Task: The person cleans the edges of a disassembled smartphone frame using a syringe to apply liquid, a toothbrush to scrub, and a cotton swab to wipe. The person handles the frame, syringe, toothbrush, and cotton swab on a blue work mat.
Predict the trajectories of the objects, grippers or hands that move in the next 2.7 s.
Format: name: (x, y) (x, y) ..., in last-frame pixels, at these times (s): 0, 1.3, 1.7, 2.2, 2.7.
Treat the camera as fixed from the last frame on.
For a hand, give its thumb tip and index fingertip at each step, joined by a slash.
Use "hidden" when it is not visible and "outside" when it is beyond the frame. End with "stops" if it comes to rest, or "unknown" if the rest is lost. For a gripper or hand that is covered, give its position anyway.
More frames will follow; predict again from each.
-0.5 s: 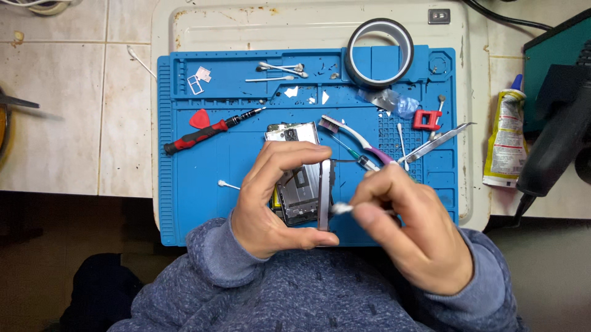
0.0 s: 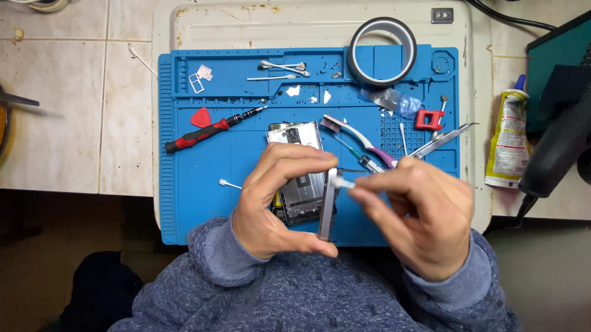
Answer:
metal smartphone frame: (328, 204) (311, 171) (310, 171) (316, 195) (322, 202)
syringe with green needle hub: (371, 165) (375, 169) (380, 176) (449, 204) (432, 230)
left hand: (335, 260)/(329, 165) (315, 212)/(289, 129) (314, 211)/(288, 130) (322, 251)/(313, 151) (335, 263)/(319, 161)
right hand: (354, 184)/(366, 177) (369, 169)/(380, 167) (371, 180)/(385, 168) (443, 207)/(437, 181) (465, 233)/(471, 214)

